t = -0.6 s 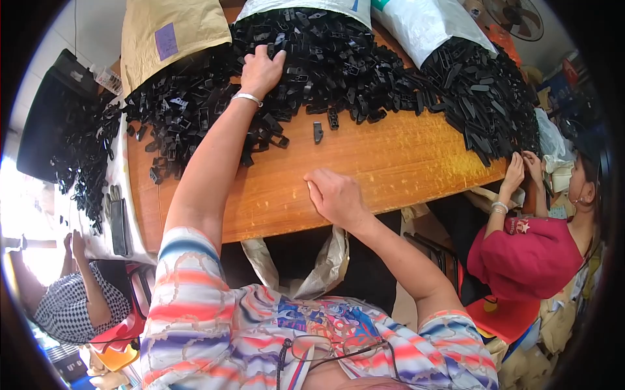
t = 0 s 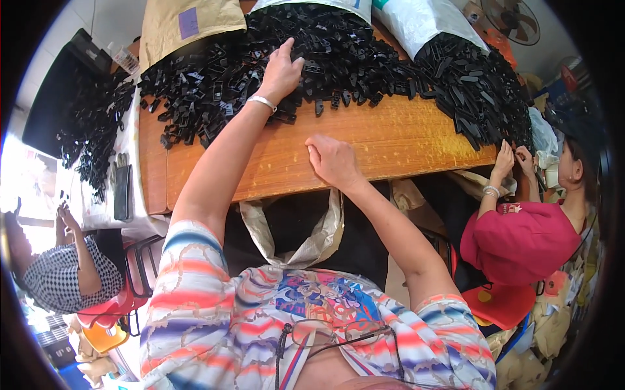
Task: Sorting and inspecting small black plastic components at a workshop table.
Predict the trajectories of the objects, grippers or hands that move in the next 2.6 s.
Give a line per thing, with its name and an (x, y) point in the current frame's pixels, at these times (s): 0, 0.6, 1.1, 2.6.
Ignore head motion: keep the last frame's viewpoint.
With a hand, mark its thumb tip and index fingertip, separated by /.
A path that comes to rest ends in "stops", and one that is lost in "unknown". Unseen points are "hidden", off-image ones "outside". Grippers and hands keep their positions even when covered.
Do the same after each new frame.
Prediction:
black plastic buckle frame: (286, 118) (294, 123) (286, 156) (286, 163)
small black plastic clip: (318, 108) (321, 106) (314, 140) (292, 160)
left hand: (302, 59)/(291, 39) (289, 129)/(289, 125) (279, 165)/(273, 148) (283, 158)/(275, 157)
right hand: (311, 146)/(312, 144) (315, 109)/(322, 98) (318, 141)/(318, 132) (291, 164)/(294, 157)

